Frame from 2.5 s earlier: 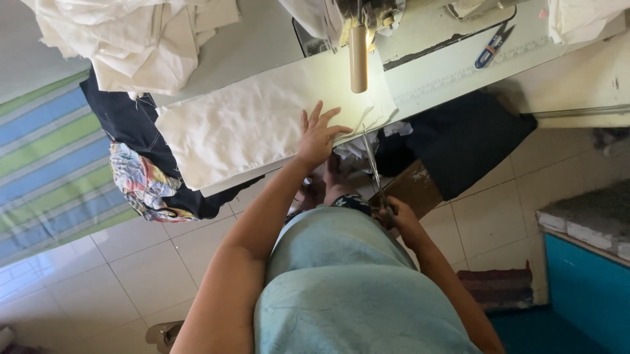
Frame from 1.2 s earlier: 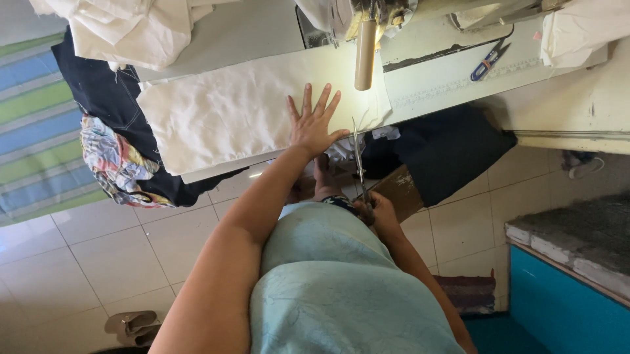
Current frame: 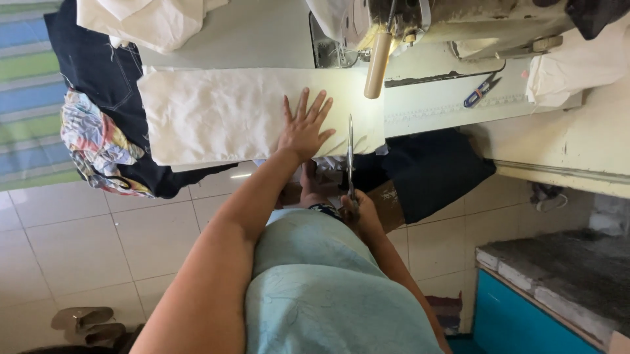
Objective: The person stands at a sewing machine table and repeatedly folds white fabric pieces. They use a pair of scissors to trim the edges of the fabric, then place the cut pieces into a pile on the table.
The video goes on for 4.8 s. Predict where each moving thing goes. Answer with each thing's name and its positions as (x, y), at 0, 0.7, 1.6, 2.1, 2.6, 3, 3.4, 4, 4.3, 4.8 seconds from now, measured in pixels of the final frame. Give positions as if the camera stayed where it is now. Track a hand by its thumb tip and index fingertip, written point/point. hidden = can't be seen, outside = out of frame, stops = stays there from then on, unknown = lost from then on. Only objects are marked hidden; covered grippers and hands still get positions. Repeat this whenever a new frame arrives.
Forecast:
large metal scissors: (350, 172) (351, 161) (349, 159) (382, 163) (325, 209) (355, 171) (370, 157) (326, 130) (329, 128) (332, 132)
long white fabric piece: (258, 115) (259, 119) (257, 128) (242, 128) (287, 75) (264, 97) (272, 108) (247, 93) (247, 89) (262, 86)
left hand: (335, 130)/(331, 100) (341, 134)/(340, 102) (337, 150)/(339, 117) (336, 162)/(339, 124) (284, 82)/(297, 54) (181, 97)/(212, 83) (177, 150)/(162, 132) (245, 106)/(235, 80) (183, 115)/(160, 95) (183, 120)/(168, 121)
right hand: (338, 193)/(346, 205) (342, 178)/(342, 192) (338, 178)/(340, 191) (360, 187)/(362, 196) (321, 209)/(322, 208) (343, 168)/(345, 169) (358, 166)/(363, 174) (321, 164)/(342, 168) (327, 162)/(347, 165) (326, 164)/(347, 169)

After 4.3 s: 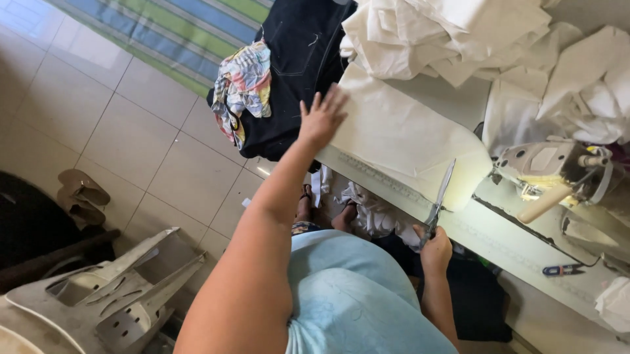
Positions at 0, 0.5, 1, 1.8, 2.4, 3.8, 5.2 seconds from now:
large metal scissors: (437, 205) (438, 209) (442, 208) (422, 243) (424, 232) (417, 229) (418, 222)
long white fabric piece: (406, 136) (413, 141) (415, 141) (422, 138) (417, 138) (400, 148) (386, 153)
left hand: (346, 118)/(345, 95) (336, 119)/(327, 112) (425, 169)/(439, 156) (432, 188)/(448, 172) (433, 190)/(448, 170) (426, 177)/(439, 159) (411, 196)/(426, 179)
right hand: (415, 227)/(429, 242) (415, 228)/(427, 244) (418, 223)/(429, 240) (407, 272)/(403, 275) (403, 244)/(406, 260) (398, 241)/(396, 254) (396, 237)/(395, 247)

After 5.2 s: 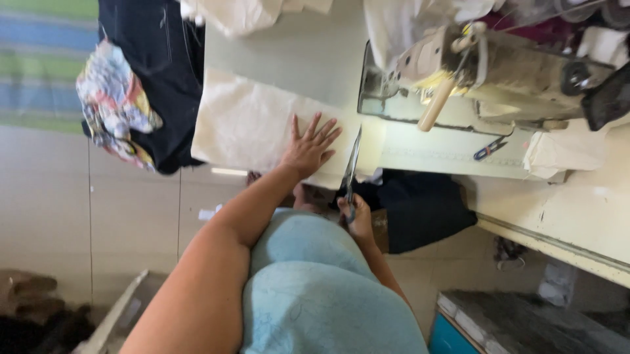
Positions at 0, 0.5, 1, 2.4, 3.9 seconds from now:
large metal scissors: (351, 175) (350, 172) (421, 181) (436, 145) (436, 145)
long white fabric piece: (285, 128) (287, 137) (287, 104) outside outside
left hand: (335, 154)/(341, 132) (329, 159)/(338, 138) (341, 153)/(350, 128) outside outside
right hand: (337, 199)/(342, 208) (333, 196)/(339, 200) (396, 194)/(397, 205) (371, 125)/(383, 114) (354, 130)/(372, 108)

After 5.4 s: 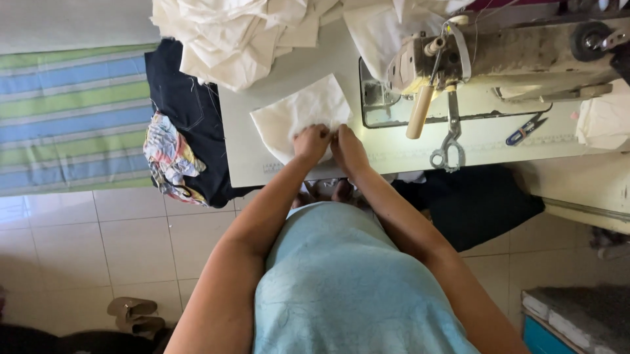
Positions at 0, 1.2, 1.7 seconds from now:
long white fabric piece: (300, 116) (320, 135) (330, 142)
left hand: (332, 135)/(327, 135) (287, 144)/(285, 124) (377, 26)/(375, 14)
right hand: (332, 142)/(336, 138) (339, 154)/(338, 132) (386, 146)/(398, 125)

